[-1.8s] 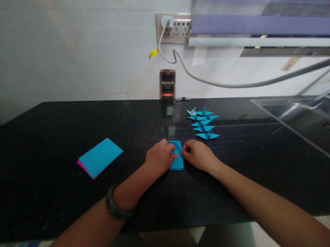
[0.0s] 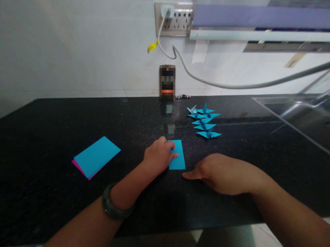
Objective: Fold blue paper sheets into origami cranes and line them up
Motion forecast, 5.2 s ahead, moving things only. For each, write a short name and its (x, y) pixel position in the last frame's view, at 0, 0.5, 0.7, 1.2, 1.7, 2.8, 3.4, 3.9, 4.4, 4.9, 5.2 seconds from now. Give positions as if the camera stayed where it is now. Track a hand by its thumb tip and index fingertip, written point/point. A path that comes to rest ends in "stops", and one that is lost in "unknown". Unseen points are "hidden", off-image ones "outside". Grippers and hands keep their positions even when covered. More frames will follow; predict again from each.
small folded blue origami paper: (177, 154) (177, 154) (177, 155) (176, 154) (177, 159) (175, 151) (177, 146) (183, 152) (177, 145) stops
left hand: (175, 155)/(172, 151) (175, 154)/(172, 150) (175, 154)/(172, 150) (175, 155)/(171, 151) (177, 157)/(170, 151) (174, 142)/(172, 141) (178, 143)/(177, 144) (167, 130)/(180, 145) (174, 136)/(177, 143) (179, 141)/(180, 143) (180, 144)/(179, 145)
right hand: (202, 177)/(181, 177) (203, 180)/(184, 176) (202, 177)/(183, 169) (189, 172)/(176, 173) (183, 151)/(184, 146) (185, 146)/(184, 139) (182, 143)/(188, 145) (184, 145)/(182, 144) (183, 139)/(184, 144) stops

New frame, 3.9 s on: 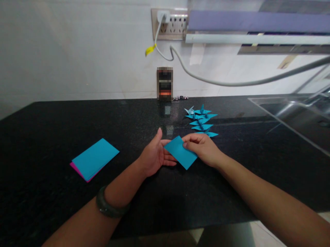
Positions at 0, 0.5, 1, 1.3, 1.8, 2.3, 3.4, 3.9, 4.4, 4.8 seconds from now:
small folded blue origami paper: (181, 152) (175, 145) (176, 146) stops
left hand: (165, 130)/(178, 145) (172, 136)/(175, 143) (177, 141)/(179, 143) (178, 144)/(177, 146) stops

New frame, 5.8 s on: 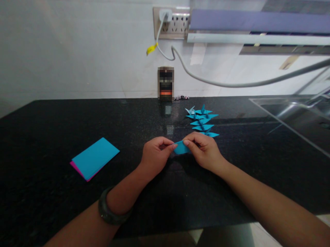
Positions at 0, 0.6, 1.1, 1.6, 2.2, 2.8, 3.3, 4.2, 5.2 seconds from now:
small folded blue origami paper: (181, 148) (182, 145) (180, 148) (178, 148) (180, 155) (186, 145) (181, 156) (173, 146) (176, 142)
left hand: (176, 145)/(174, 146) (176, 145)/(173, 141) (177, 145)/(176, 144) (177, 143)/(176, 146) (178, 149)/(179, 153) (180, 149)/(178, 155) (178, 149)/(178, 153) (171, 137)/(170, 142) (171, 136)/(172, 140)
right hand: (185, 141)/(184, 147) (189, 138)/(187, 142) (185, 141)/(183, 145) (183, 140)/(183, 145) (180, 146)/(181, 150) (186, 137)/(188, 142) (178, 145)/(181, 150) (176, 152)/(182, 155) (184, 141)/(181, 144)

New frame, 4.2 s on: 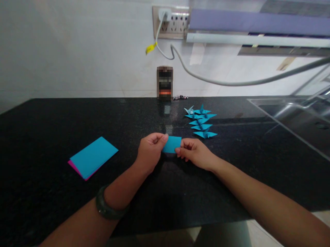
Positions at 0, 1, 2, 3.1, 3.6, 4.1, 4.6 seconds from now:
small folded blue origami paper: (172, 145) (175, 141) (174, 143) (176, 148) (175, 152) (171, 153) (169, 154)
left hand: (169, 136)/(168, 141) (170, 135)/(170, 139) (167, 138)/(171, 137) (177, 149)/(177, 145) (174, 146)/(174, 150) (172, 146)/(172, 149) (171, 145)/(173, 148)
right hand: (174, 151)/(181, 154) (182, 140)/(180, 143) (180, 146)/(175, 144) (181, 141)/(181, 142) (182, 144)/(176, 139) (183, 150)/(173, 148) (181, 154)/(171, 151)

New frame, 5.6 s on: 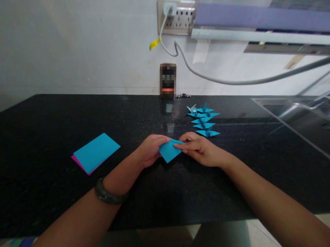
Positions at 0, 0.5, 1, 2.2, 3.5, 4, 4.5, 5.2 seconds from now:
small folded blue origami paper: (171, 150) (171, 151) (172, 152) (173, 154) (173, 154) (174, 158) (172, 149) (175, 146)
left hand: (172, 140)/(173, 143) (175, 137)/(173, 147) (175, 142)/(173, 147) (177, 144)/(175, 149) (178, 144)/(175, 147) (179, 150)/(176, 152) (174, 141)/(171, 144) (175, 140)/(172, 144)
right hand: (185, 150)/(171, 147) (184, 151)/(171, 148) (182, 144)/(179, 145) (179, 149)/(185, 154) (180, 150)/(186, 154) (180, 151)/(180, 153) (191, 145)/(190, 148) (179, 144)/(185, 148)

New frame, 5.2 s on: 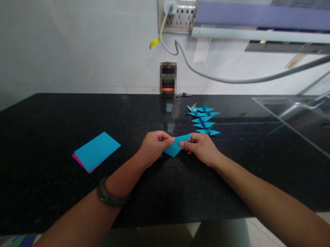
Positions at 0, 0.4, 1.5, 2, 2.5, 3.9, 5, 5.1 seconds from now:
small folded blue origami paper: (175, 145) (177, 140) (178, 147) (175, 149) (174, 150) (175, 150) (177, 152) (175, 149)
right hand: (179, 143)/(185, 147) (183, 145)/(178, 143) (184, 141)/(178, 138) (187, 146)/(177, 146) (186, 148)/(176, 148) (178, 150)/(183, 153) (182, 145)/(181, 150) (184, 144)/(182, 149)

